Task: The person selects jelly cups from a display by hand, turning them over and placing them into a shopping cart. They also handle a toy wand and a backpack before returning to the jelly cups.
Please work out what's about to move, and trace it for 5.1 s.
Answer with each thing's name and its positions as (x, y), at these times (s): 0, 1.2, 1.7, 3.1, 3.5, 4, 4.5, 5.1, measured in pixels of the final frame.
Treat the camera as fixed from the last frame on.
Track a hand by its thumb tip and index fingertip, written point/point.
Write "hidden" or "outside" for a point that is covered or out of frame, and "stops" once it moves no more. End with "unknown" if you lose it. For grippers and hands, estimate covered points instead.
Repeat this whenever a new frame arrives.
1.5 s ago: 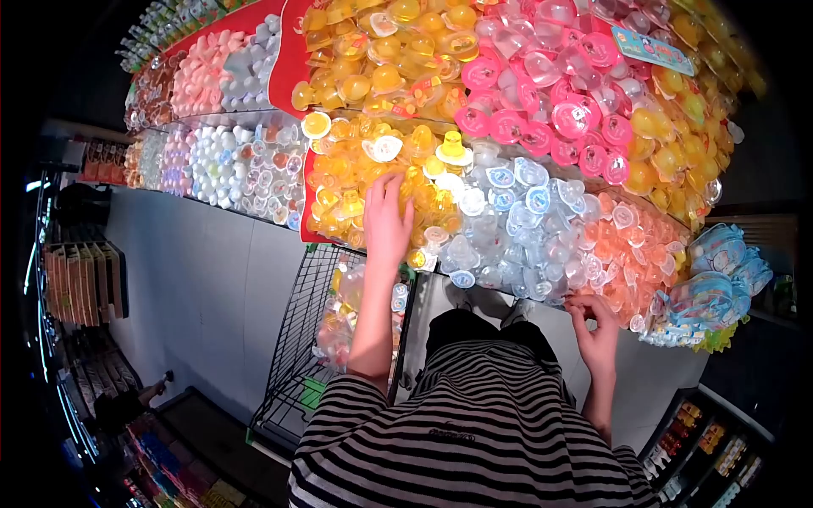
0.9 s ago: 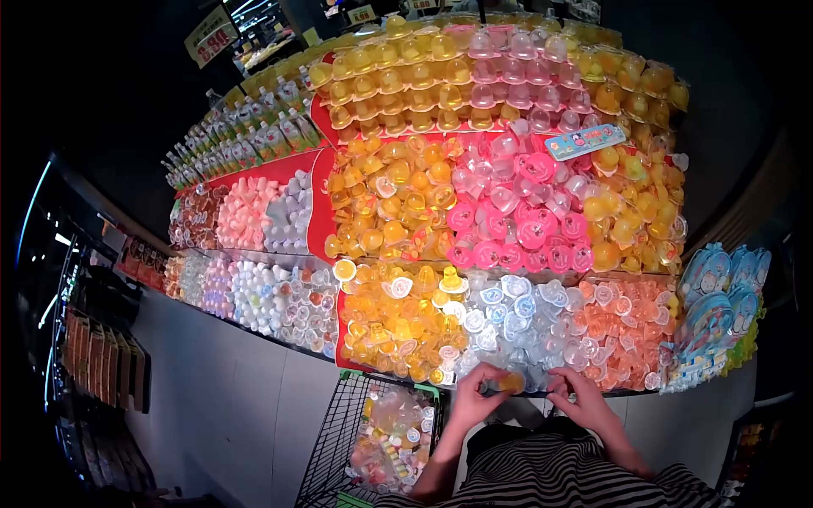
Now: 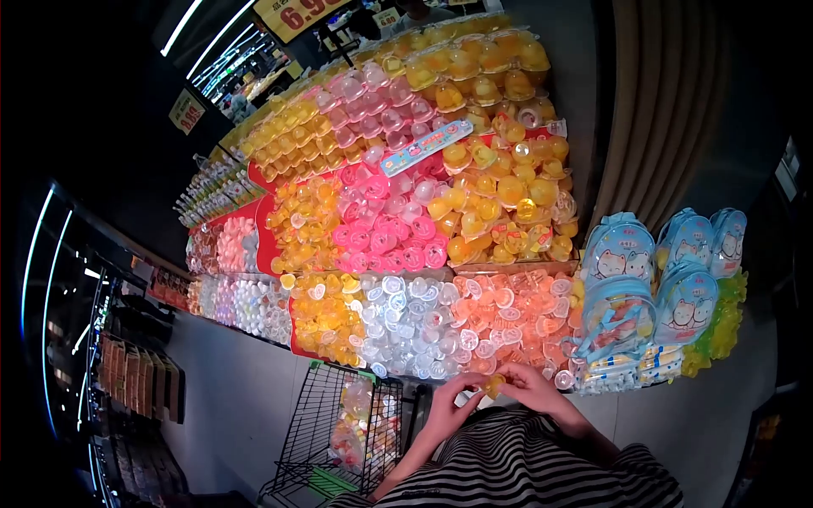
small yellow jelly cup: (494, 385) (519, 400) (525, 401) (427, 382) (386, 379) (319, 328) hidden hidden
left hand: (482, 395)/(483, 379) (516, 415)/(512, 390) (520, 417)/(516, 394) (422, 391)/(420, 370) (387, 390)/(385, 371) (320, 329)/(317, 320) (318, 339)/(317, 335) (362, 423)/(366, 421)
right hand: (498, 387)/(493, 380) (529, 401)/(522, 392) (535, 403)/(531, 392) (437, 383)/(439, 383) (400, 394)/(402, 383) (391, 402)/(392, 394) (394, 403)/(393, 402) (375, 417)/(383, 410)

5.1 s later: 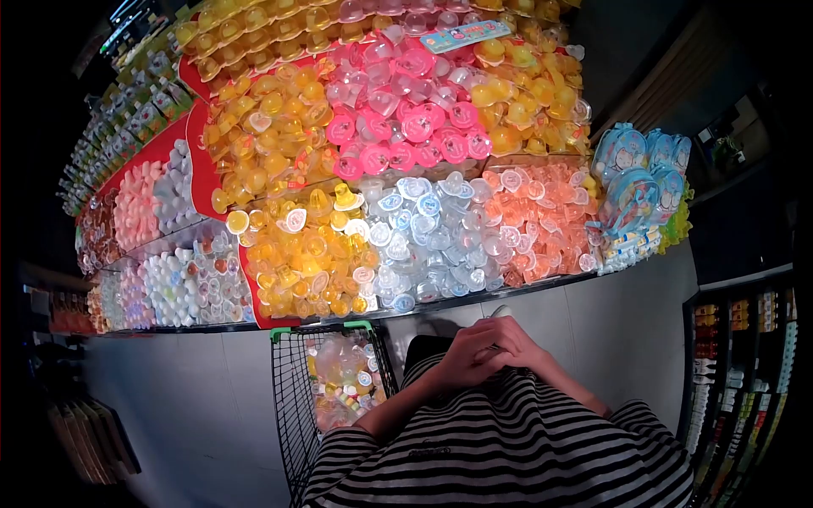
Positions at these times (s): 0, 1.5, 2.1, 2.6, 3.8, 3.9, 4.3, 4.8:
small clear jelly cup: hidden (413, 207) (485, 314) (536, 321) (628, 317) (634, 313) (634, 309) (602, 355)
left hand: (507, 353)/(510, 348) (415, 219)/(409, 201) (482, 322)/(481, 305) (527, 331)/(519, 317) (586, 363)/(579, 354) (575, 376)/(567, 366) (558, 386)/(546, 380) (611, 360)/(602, 349)
right hand: (475, 350)/(475, 338) (514, 318)/(508, 314) (487, 335)/(486, 301) (542, 337)/(537, 303) (629, 329)/(630, 313) (635, 324)/(637, 308) (637, 311)/(636, 313) (600, 366)/(597, 347)

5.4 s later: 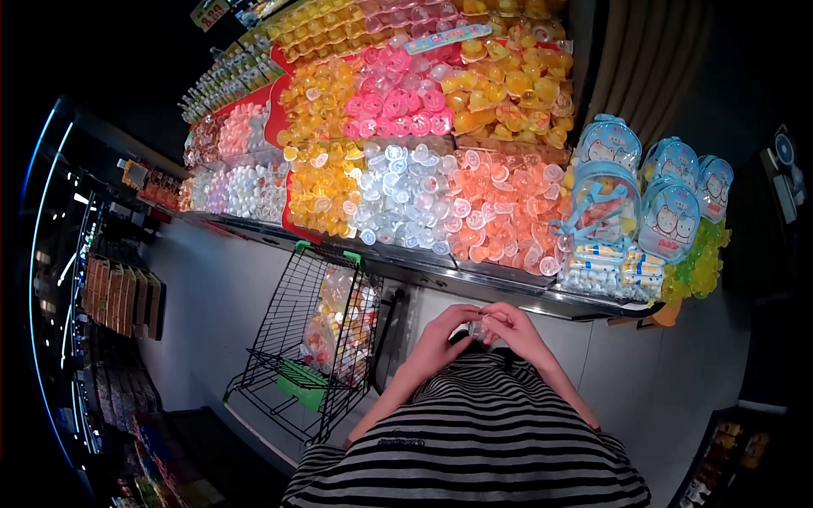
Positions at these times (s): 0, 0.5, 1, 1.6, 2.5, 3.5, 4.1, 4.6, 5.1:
small clear jelly cup: (478, 328) (453, 295) (413, 250) (364, 155) hidden hidden hidden hidden hidden
clear jelly cup with pink lid: hidden hidden hidden hidden hidden hidden (366, 80) (343, 76) (456, 216)
left hand: (474, 340)/(478, 317) (450, 307)/(450, 289) (402, 263)/(405, 241) (365, 161)/(360, 149) (379, 191)/(380, 186) (418, 178)/(422, 179) (361, 87)/(367, 72) (342, 86)/(339, 67) (450, 224)/(453, 215)
right hand: (487, 320)/(482, 318) (460, 305)/(460, 288) (415, 262)/(421, 245) (432, 240)/(433, 230) (443, 227)/(447, 233) (507, 222)/(492, 233) (528, 220)/(518, 224) (530, 224)/(531, 220) (446, 227)/(449, 201)

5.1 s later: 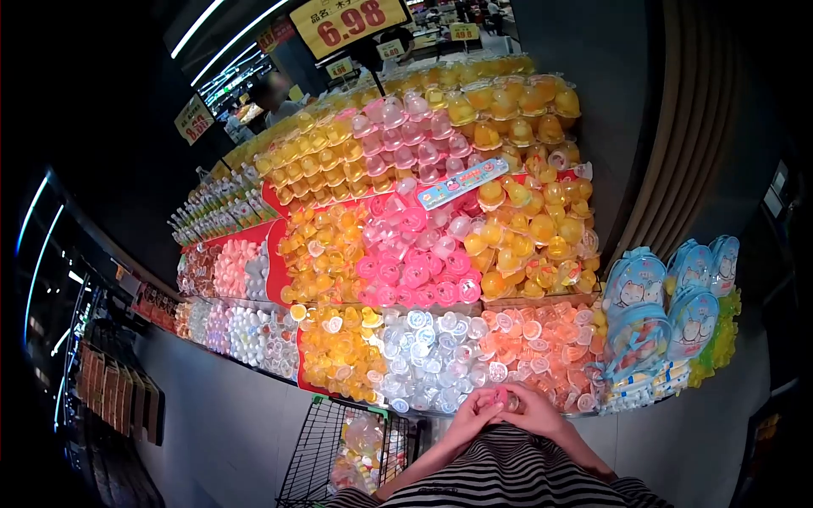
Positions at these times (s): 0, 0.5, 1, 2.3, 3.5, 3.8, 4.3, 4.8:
clear jelly cup with pink lid: (504, 399) (537, 427) (521, 456) outside (492, 499) (525, 461) (537, 425) (500, 394)
left hand: (498, 406)/(498, 392) (534, 433)/(523, 417) (525, 469)/(519, 443) outside outside/(494, 492) (511, 467)/(511, 449) (535, 437)/(536, 408) (495, 406)/(493, 381)
right hand: (499, 417)/(498, 389) (537, 441)/(535, 420) (535, 441)/(528, 461) outside (500, 495)/(495, 491) (519, 476)/(522, 453) (543, 417)/(534, 415) (508, 401)/(510, 381)

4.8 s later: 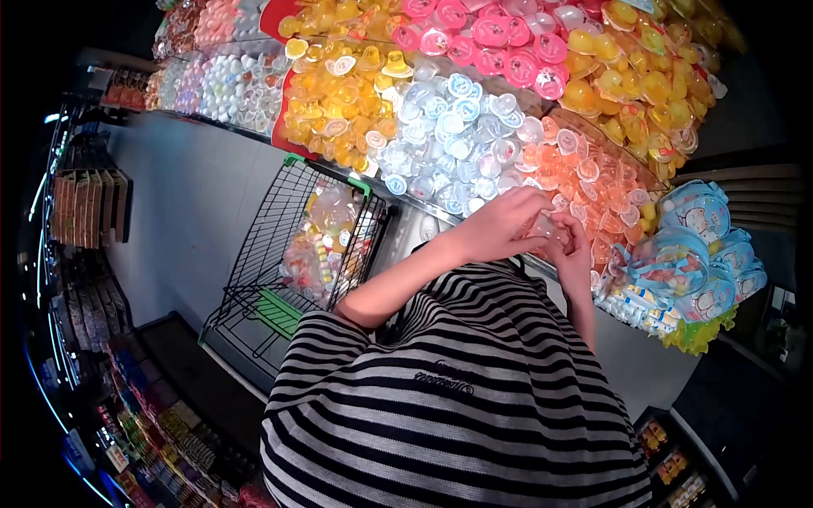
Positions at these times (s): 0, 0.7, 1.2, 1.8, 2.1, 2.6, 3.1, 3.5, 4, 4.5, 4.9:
clear jelly cup with pink lid: (545, 227) (455, 178) (424, 34) outside outside hidden hidden hidden hidden hidden hidden
yellow-green jelly cup: hidden hidden hidden hidden hidden hidden hidden (622, 239) (505, 300) (463, 330) (447, 340)
left hand: (540, 240)/(553, 209) (447, 191)/(463, 166) (423, 46)/(414, 19) outside outside (660, 61)/(679, 42) (669, 63)/(684, 42) (614, 245)/(620, 227) (502, 299)/(495, 297) (459, 331)/(460, 322) (436, 335)/(436, 322)
right hand: (544, 239)/(555, 215) (468, 198)/(482, 179) (541, 212)/(543, 205) (582, 265)/(586, 261) (606, 272)/(596, 265) (610, 298)/(607, 293) (608, 314)/(607, 311) (579, 303)/(582, 291) (512, 314)/(516, 304) (469, 340)/(474, 338) (462, 346)/(465, 348)

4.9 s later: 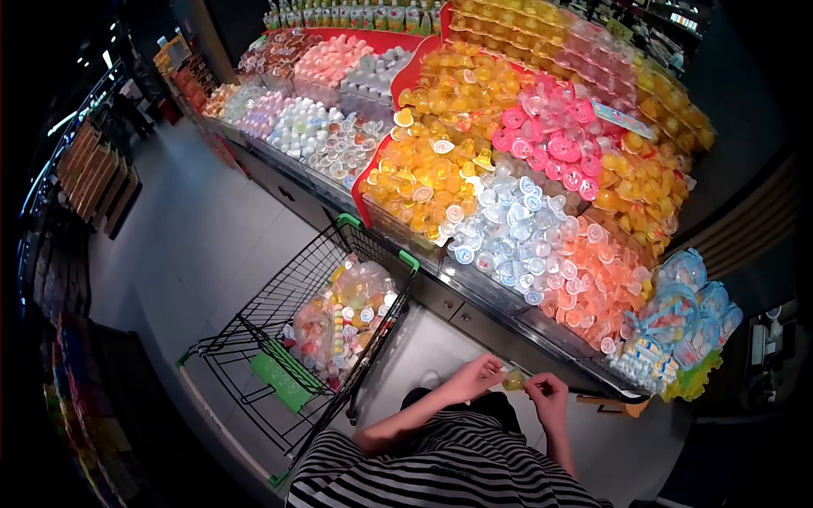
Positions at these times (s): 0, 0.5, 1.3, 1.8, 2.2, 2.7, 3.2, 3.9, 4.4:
yellow-green jelly cup: (513, 380) (516, 371) (574, 360) (512, 382) (723, 212) (589, 335) (531, 363) (688, 124) (626, 283)
left hand: (503, 376)/(499, 368) (483, 373)/(483, 367) (500, 380)/(500, 375) (478, 376)/(475, 367) (486, 374)/(483, 364) (448, 362)/(449, 362) (404, 384)/(401, 386) (474, 348)/(469, 350) (472, 368)/(465, 367)
right hand: (527, 383)/(530, 385) (526, 371)/(522, 371) (600, 355)/(583, 345) (522, 367)/(511, 367) (669, 334)/(651, 308) (612, 343)/(599, 331) (543, 348)/(534, 349) (660, 265)/(643, 253) (634, 275)/(627, 275)

